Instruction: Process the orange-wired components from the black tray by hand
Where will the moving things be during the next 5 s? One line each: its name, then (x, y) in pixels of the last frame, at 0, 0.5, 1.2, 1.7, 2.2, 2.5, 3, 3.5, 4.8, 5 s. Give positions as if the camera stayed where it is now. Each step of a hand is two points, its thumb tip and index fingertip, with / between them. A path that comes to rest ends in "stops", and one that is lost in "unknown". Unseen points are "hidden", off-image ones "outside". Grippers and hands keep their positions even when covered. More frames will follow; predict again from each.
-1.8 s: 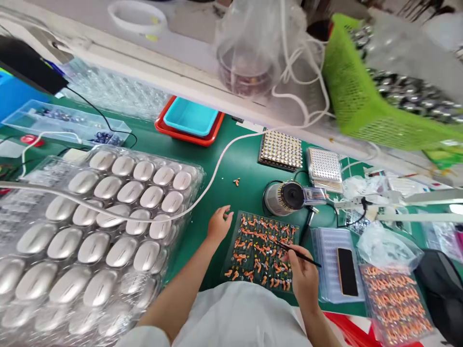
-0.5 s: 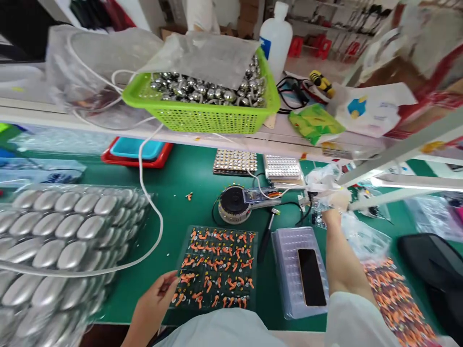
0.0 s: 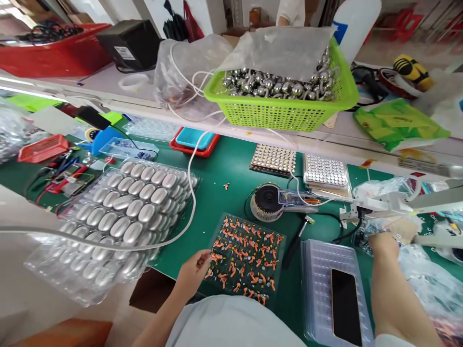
orange-wired component: hidden hidden hidden hidden hidden hidden (234, 289) (224, 295) (200, 319) (193, 317)
left hand: (211, 257)/(212, 253) (212, 254)/(214, 255) (191, 251)/(194, 251) (195, 258)/(198, 257) (195, 267)/(198, 266) (196, 267)/(199, 265) (200, 268)/(201, 268) (200, 283)/(206, 276) (198, 294)/(207, 287) (199, 303)/(207, 296)
right hand: (377, 222)/(373, 230) (316, 248)/(315, 255) (260, 212)/(261, 220) (239, 254)/(240, 254) (230, 276)/(236, 265) (252, 300)/(260, 289) (230, 290)/(239, 283) (225, 294)/(234, 286) (199, 334)/(203, 325) (187, 334)/(189, 334)

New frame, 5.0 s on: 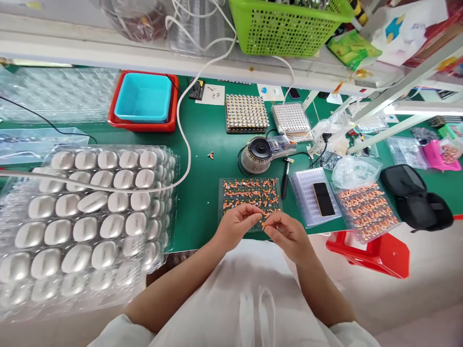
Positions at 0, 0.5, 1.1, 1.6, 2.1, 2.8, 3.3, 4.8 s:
orange-wired component: (263, 224) (260, 215) (259, 210) (260, 213) (260, 211) (257, 210) (256, 215) (257, 211)
left hand: (262, 215)/(262, 213) (259, 213)/(263, 210) (257, 213)/(260, 208) (258, 214)/(261, 210) (258, 214)/(261, 211) (256, 213)/(259, 206) (254, 207)/(248, 204) (253, 216)/(255, 217)
right hand: (268, 229)/(267, 231) (261, 218)/(263, 222) (261, 215)/(262, 218) (263, 215)/(265, 219) (262, 214)/(265, 218) (259, 207)/(263, 200) (262, 211)/(258, 206) (260, 215)/(262, 210)

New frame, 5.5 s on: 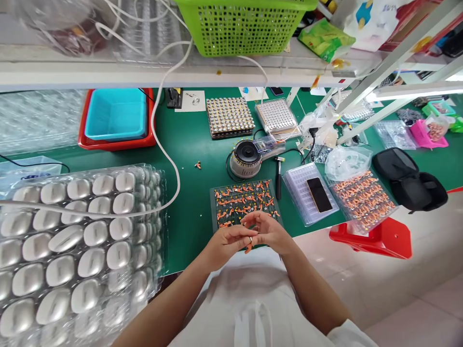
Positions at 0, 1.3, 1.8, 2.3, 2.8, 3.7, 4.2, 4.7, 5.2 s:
orange-wired component: hidden (262, 236) (237, 215) (222, 216) (224, 208) (242, 215) (240, 214) (240, 221) (238, 219)
left hand: (251, 239)/(257, 236) (254, 229)/(259, 220) (233, 221)/(234, 216) (222, 214)/(222, 214) (221, 208)/(224, 204) (238, 216)/(241, 212) (236, 217)/(240, 214) (234, 218)/(239, 216) (234, 217)/(234, 214)
right hand: (249, 243)/(246, 220) (262, 230)/(262, 237) (248, 207)/(249, 206) (244, 161)/(244, 169) (234, 206)/(234, 210) (245, 216)/(246, 220) (244, 214)/(245, 218) (241, 213)/(245, 216) (242, 218)/(240, 207)

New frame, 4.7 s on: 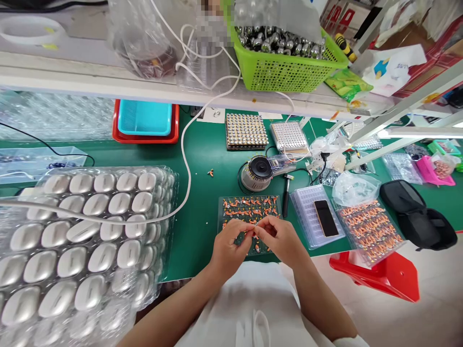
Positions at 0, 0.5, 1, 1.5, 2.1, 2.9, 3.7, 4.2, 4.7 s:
orange-wired component: (255, 236) (254, 233) (252, 233) (253, 233) (250, 234) (246, 246) (247, 245) hidden hidden
orange-wired component: hidden hidden hidden hidden hidden hidden hidden (262, 248) (271, 238)
left hand: (250, 232)/(256, 231) (251, 231)/(249, 228) (250, 232)/(244, 232) (251, 235)/(251, 232) (249, 232)/(248, 234) (246, 238)/(246, 240) (245, 240)/(247, 242) (251, 248)/(252, 252) (261, 239)/(263, 233)
right hand: (257, 228)/(260, 231) (259, 233)/(256, 222) (256, 231)/(255, 232) (258, 231)/(256, 232) (257, 236)/(252, 233) (254, 237)/(256, 228) (267, 252)/(266, 253) (263, 248)/(262, 250) (273, 248)/(274, 247)

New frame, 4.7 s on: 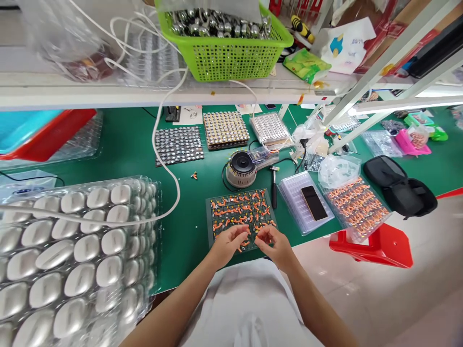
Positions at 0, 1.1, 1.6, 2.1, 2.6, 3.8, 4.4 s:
orange-wired component: (255, 231) (207, 222) (200, 217) (222, 227) (228, 233) stops
left hand: (246, 234)/(249, 228) (205, 219)/(205, 219) (198, 216)/(200, 216) (221, 223)/(225, 218) (226, 228)/(230, 223) (224, 230)/(229, 226) (225, 232)/(227, 224)
right hand: (257, 241)/(259, 240) (237, 184)/(239, 186) (227, 173)/(229, 180) (227, 228)/(227, 231) (233, 230)/(234, 234) (230, 225)/(233, 232) (229, 225)/(235, 210)

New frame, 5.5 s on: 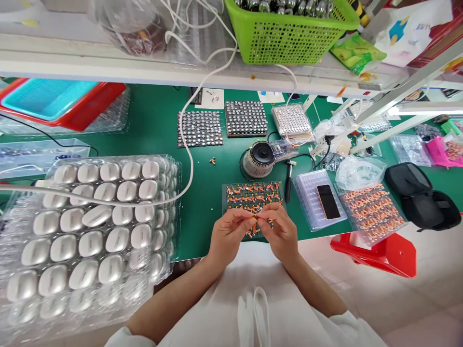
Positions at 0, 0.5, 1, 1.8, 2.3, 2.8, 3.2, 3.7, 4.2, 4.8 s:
orange-wired component: (255, 223) (258, 225) (254, 221) (259, 230) (260, 225) (263, 231) (260, 235) hidden hidden hidden
orange-wired component: hidden hidden hidden hidden hidden hidden hidden (276, 228) (267, 226) (238, 212)
left hand: (255, 220)/(251, 218) (254, 222)/(254, 218) (254, 220)/(253, 219) (259, 226)/(258, 229) (259, 221)/(257, 222) (265, 224)/(264, 218) (262, 229)/(263, 232) (269, 228)/(270, 223) (266, 222)/(265, 220) (237, 207)/(235, 208)
right hand: (261, 221)/(258, 217) (263, 217)/(261, 218) (258, 218)/(256, 218) (264, 222)/(264, 222) (265, 228)/(263, 222) (269, 228)/(265, 225) (279, 231)/(277, 227) (274, 228)/(274, 229) (268, 225)/(266, 227) (256, 159)/(253, 164)

